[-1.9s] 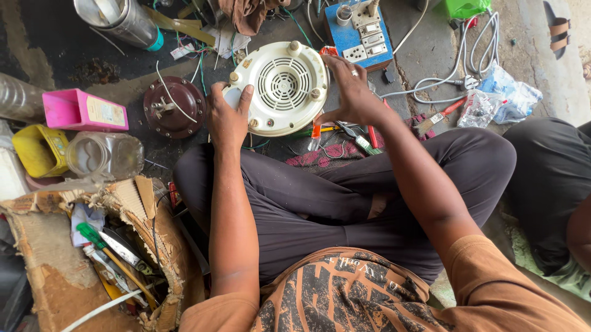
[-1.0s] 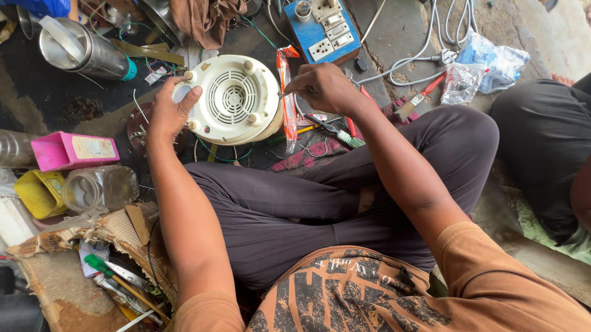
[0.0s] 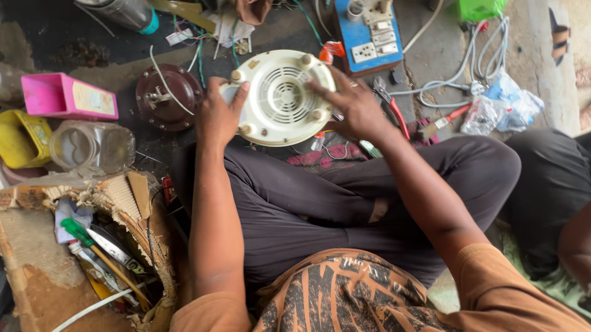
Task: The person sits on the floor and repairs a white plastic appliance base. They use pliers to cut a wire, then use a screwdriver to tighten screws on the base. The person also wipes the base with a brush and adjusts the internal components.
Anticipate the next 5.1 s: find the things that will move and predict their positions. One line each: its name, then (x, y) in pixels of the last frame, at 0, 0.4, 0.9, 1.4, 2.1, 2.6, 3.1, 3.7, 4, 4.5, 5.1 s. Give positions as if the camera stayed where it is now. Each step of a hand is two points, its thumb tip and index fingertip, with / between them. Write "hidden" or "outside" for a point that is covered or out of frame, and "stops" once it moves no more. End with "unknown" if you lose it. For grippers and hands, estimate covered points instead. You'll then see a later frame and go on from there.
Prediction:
white plastic appliance base: (282, 98) (297, 64) (299, 67) (297, 66) (296, 67) (295, 57) (287, 48) (299, 75) (322, 103) (329, 102) (348, 77)
left hand: (246, 85)/(226, 83) (263, 71)/(241, 62) (242, 78)/(239, 68) (256, 76)/(240, 65) (237, 75)/(226, 66) (251, 53)/(236, 47) (219, 13)/(237, 26) (270, 78)/(250, 75) (286, 120)/(269, 119) (308, 91)/(292, 67) (297, 61)/(299, 40)
right hand: (324, 127)/(309, 80) (343, 94)/(330, 34) (320, 100)/(339, 29) (331, 64)/(341, 29) (334, 54)/(342, 23) (331, 37)/(336, 9) (315, 12)/outside (329, 58)/(326, 23) (319, 64)/(318, 20) (317, 67)/(328, 34) (323, 24)/(333, 30)

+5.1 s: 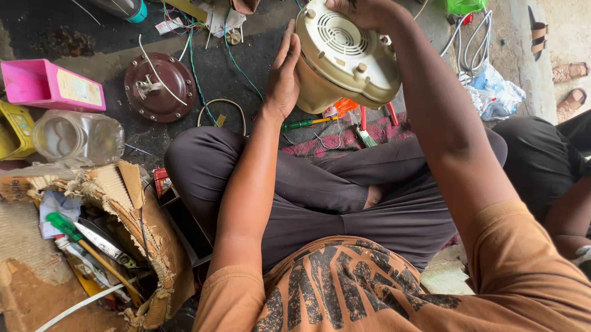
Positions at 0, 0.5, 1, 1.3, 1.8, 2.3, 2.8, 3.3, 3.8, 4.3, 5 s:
white plastic appliance base: (344, 57) (347, 54) (335, 58) (339, 53) (339, 52) (314, 96) (332, 110) (333, 105) (315, 74) (306, 82) (305, 77)
green-handled screwdriver with yellow shaft: (310, 122) (310, 122) (310, 122) (310, 122) (310, 122) hidden hidden hidden hidden hidden (331, 118)
left hand: (294, 36)/(295, 18) (313, 59)/(301, 20) (308, 46)/(286, 24) (328, 65)/(288, 14) (338, 66)/(291, 13) (296, 85)/(285, 54) (318, 113)/(308, 77) (316, 99)/(298, 73) (284, 48)/(270, 33) (288, 41)/(279, 25) (296, 38)/(283, 19)
right hand: (319, 3)/(327, 11) (327, 0)/(335, 9) (307, 6)/(323, 4) outside/(320, 12) outside/(320, 10) (322, 61)/(340, 50) (343, 94)/(358, 75) (336, 90)/(352, 71) (307, 35)/(324, 27) (313, 42)/(328, 29) (297, 135)/(293, 123)

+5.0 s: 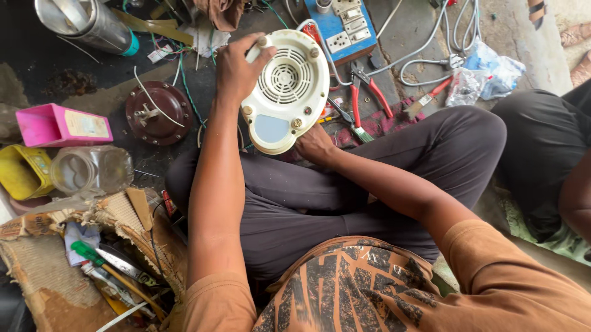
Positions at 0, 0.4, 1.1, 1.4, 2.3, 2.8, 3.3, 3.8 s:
white plastic appliance base: (284, 89) (277, 79) (275, 80) (274, 79) (277, 80) (273, 83) (283, 81) (278, 81)
green-handled screwdriver with yellow shaft: (323, 121) (309, 150) (269, 97) (265, 108) (262, 106) (272, 114) hidden hidden
left hand: (276, 50)/(262, 34) (284, 40)/(271, 20) (295, 66)/(270, 31) (295, 66)/(270, 32) (293, 60)/(271, 32) (286, 146)/(222, 99) (285, 138)/(238, 101) (284, 131)/(236, 99)
right hand: (293, 141)/(288, 130) (318, 151)/(302, 142) (281, 107)/(270, 65) (270, 118)/(248, 86) (254, 121)/(231, 78) (266, 119)/(239, 87) (249, 123)/(215, 91) (253, 121)/(218, 95)

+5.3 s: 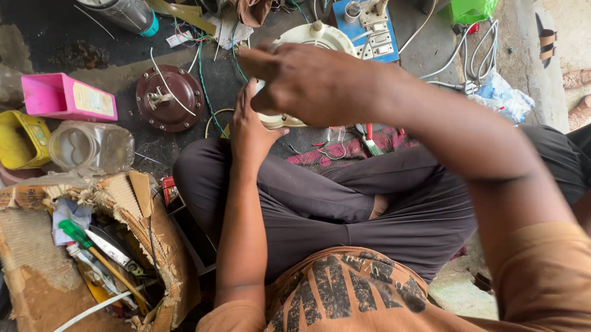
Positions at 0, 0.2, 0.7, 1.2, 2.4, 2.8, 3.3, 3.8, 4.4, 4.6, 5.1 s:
white plastic appliance base: (303, 72) (301, 77) (300, 78) (301, 73) (300, 63) (302, 61) (304, 62) (309, 60) (309, 66) (311, 67) (315, 68)
green-handled screwdriver with yellow shaft: hidden hidden (281, 112) (282, 111) (326, 83) (322, 81) (317, 79) (321, 84) (308, 90) (311, 89) (373, 66)
left hand: (288, 131)/(254, 79) (286, 132)/(252, 78) (291, 133)/(250, 79) (287, 133)/(252, 84) (310, 112)/(286, 54) (308, 108)/(286, 50) (307, 109)/(285, 52) (310, 110)/(284, 54) (302, 112)/(287, 51) (301, 114)/(287, 54) (309, 117)/(306, 86)
right hand: (269, 115)/(252, 97) (286, 105)/(280, 87) (272, 107)/(259, 77) (279, 105)/(249, 79) (335, 88)/(333, 56) (305, 90)/(279, 41) (305, 90)/(294, 46) (311, 96)/(294, 51) (313, 97)/(293, 58) (311, 103)/(296, 64) (369, 67)/(385, 19)

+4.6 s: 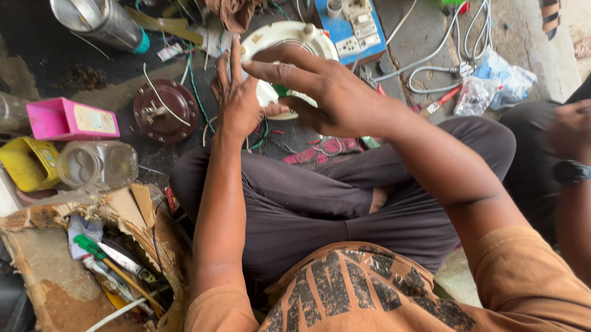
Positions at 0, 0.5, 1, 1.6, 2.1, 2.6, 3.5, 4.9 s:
white plastic appliance base: (284, 69) (280, 71) (274, 55) (271, 42) (269, 40) (271, 44) (271, 44) (265, 48)
green-handled screwdriver with yellow shaft: (281, 91) (333, 64) (363, 62) (377, 72) (349, 74) (347, 76) (349, 72) (356, 73)
left hand: (288, 114)/(268, 57) (296, 116)/(288, 87) (313, 99)/(307, 69) (277, 83)/(277, 38) (258, 36)/(256, 14) (259, 38)/(256, 17) (258, 37)/(253, 26) (271, 84)/(262, 47)
right hand: (285, 105)/(260, 70) (332, 65)/(333, 18) (345, 68)/(343, 52) (334, 71)/(311, 50) (291, 74)/(292, 28) (291, 78)/(291, 29) (304, 56)/(296, 33) (301, 75)/(296, 60)

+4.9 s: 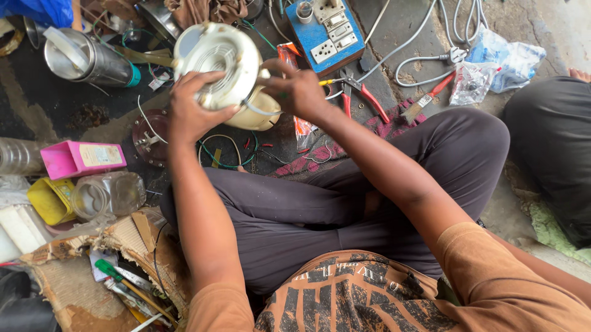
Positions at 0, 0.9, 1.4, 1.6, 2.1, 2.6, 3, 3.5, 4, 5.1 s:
white plastic appliance base: (223, 74) (220, 82) (223, 79) (223, 79) (240, 101) (231, 111) (236, 111) (237, 113) (239, 116) (242, 124)
green-handled screwdriver with yellow shaft: (319, 84) (301, 107) (312, 96) (313, 94) (333, 46) (258, 85) (239, 72) (221, 93) (238, 89) (276, 115)
left hand: (236, 108)/(220, 73) (216, 89)/(198, 59) (220, 101)/(210, 72) (221, 104)/(209, 77) (278, 144)/(262, 125) (283, 139)/(260, 119) (204, 75)/(166, 61) (222, 92)/(197, 69) (227, 96)/(195, 74) (239, 109)/(203, 78)
right hand: (265, 94)/(255, 81) (254, 124)/(233, 105) (260, 101)/(241, 76) (261, 101)/(241, 76) (299, 33)/(304, 45) (237, 42)/(246, 52) (213, 82)/(178, 38) (213, 97)/(174, 62) (239, 96)/(204, 58) (284, 127)/(248, 118)

